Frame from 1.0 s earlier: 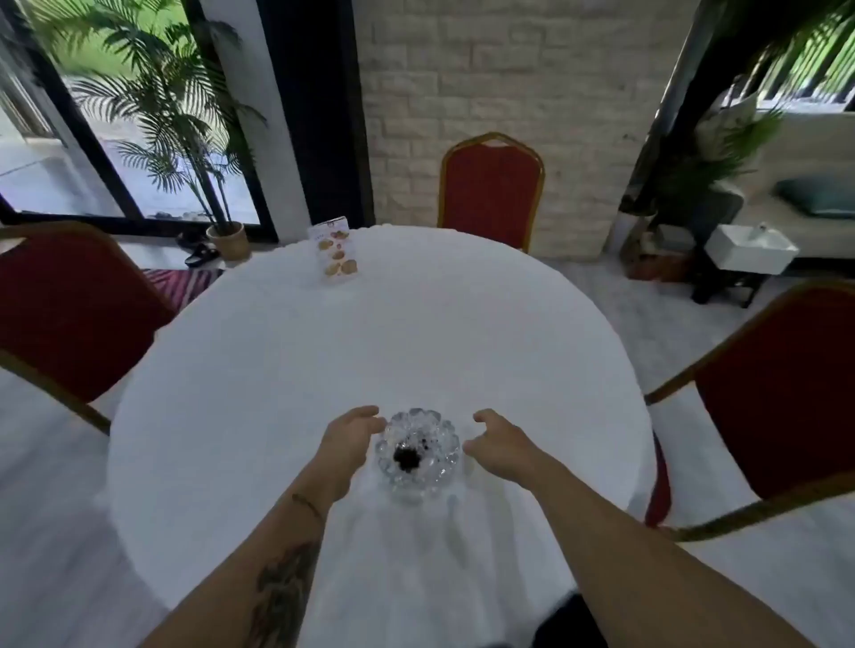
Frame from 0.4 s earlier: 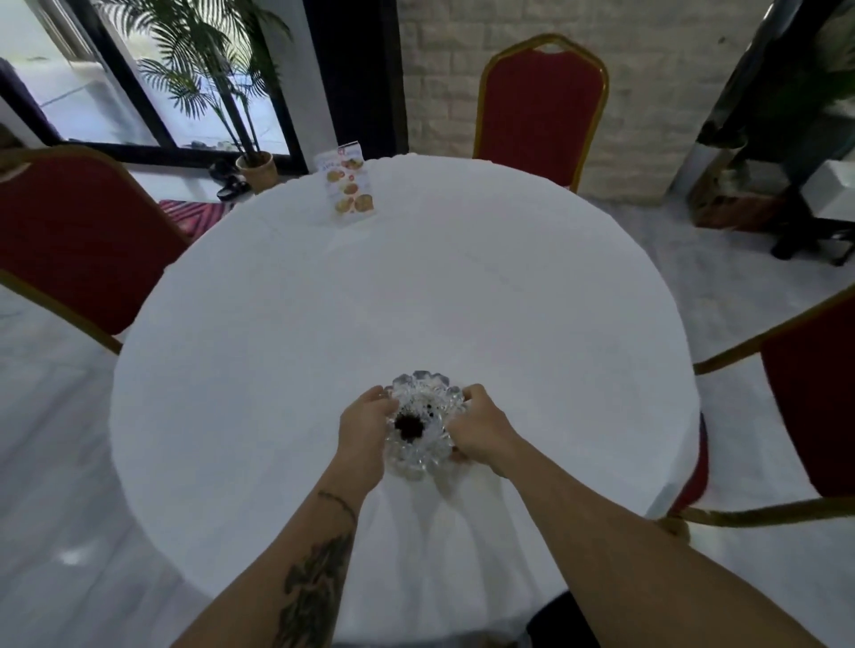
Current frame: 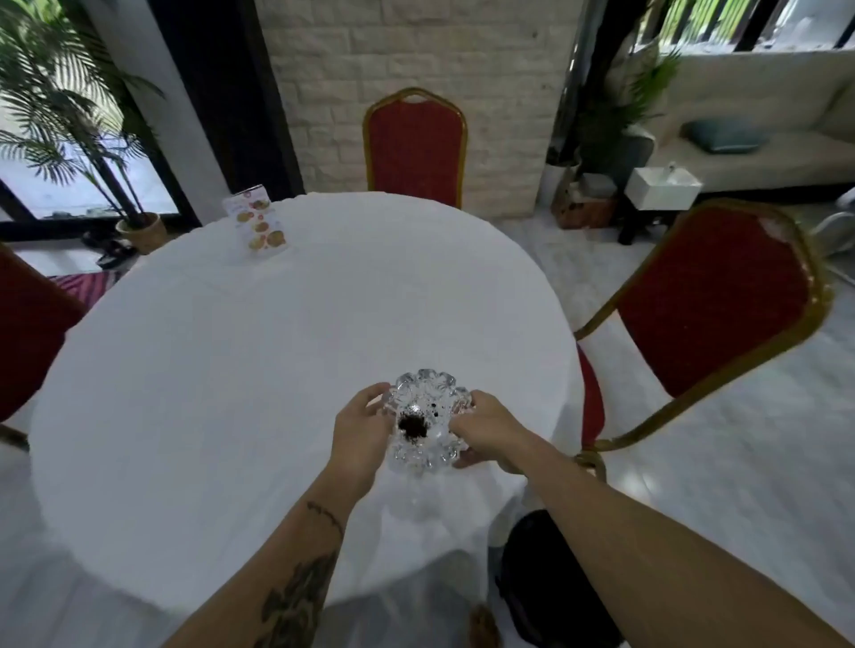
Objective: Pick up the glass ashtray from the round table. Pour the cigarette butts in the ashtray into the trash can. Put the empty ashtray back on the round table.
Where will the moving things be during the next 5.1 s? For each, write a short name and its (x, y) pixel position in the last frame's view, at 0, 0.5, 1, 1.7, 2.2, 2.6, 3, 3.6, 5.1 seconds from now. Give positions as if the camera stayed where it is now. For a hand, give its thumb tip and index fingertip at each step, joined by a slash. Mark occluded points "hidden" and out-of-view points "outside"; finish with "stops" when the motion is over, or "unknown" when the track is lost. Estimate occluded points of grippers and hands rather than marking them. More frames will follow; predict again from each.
clear glass ashtray: (427, 420) (590, 532) (622, 588) (578, 565) (574, 567) (568, 572) (570, 578) (567, 576) (589, 582)
left hand: (388, 428)/(394, 395) (537, 525)/(563, 490) (597, 576)/(604, 549) (557, 556)/(573, 544) (563, 550)/(570, 549) (554, 568)/(563, 548) (557, 581)/(566, 556) (556, 579)/(563, 558) (567, 563)/(567, 551)
right hand: (454, 431)/(449, 415) (619, 555)/(592, 527) (649, 618)/(647, 603) (593, 588)/(589, 570) (587, 590)/(585, 564) (577, 596)/(582, 566) (578, 596)/(583, 570) (572, 589)/(581, 564) (614, 605)/(619, 564)

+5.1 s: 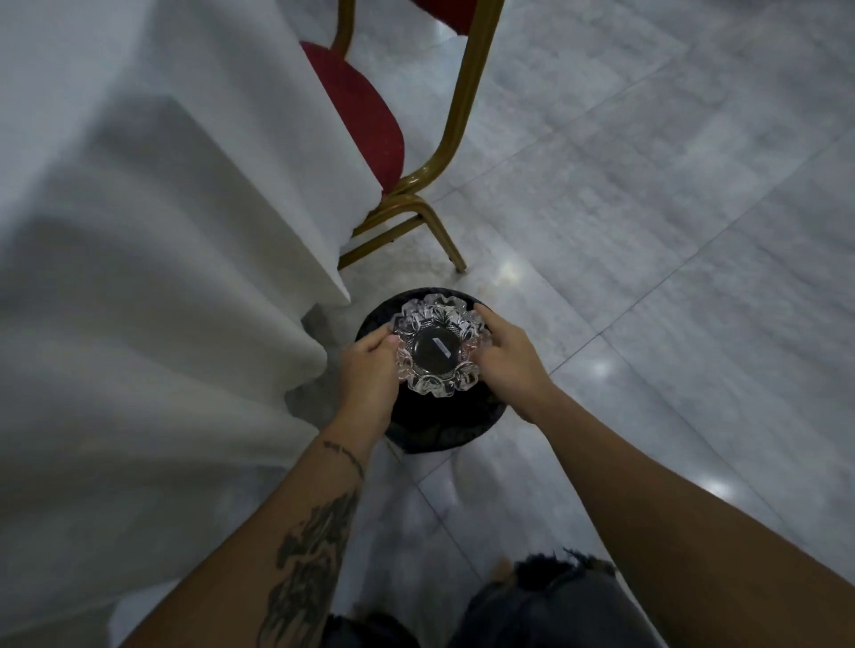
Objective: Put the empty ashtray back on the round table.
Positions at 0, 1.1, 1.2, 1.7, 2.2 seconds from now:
clear glass ashtray: (438, 345) hidden hidden hidden outside

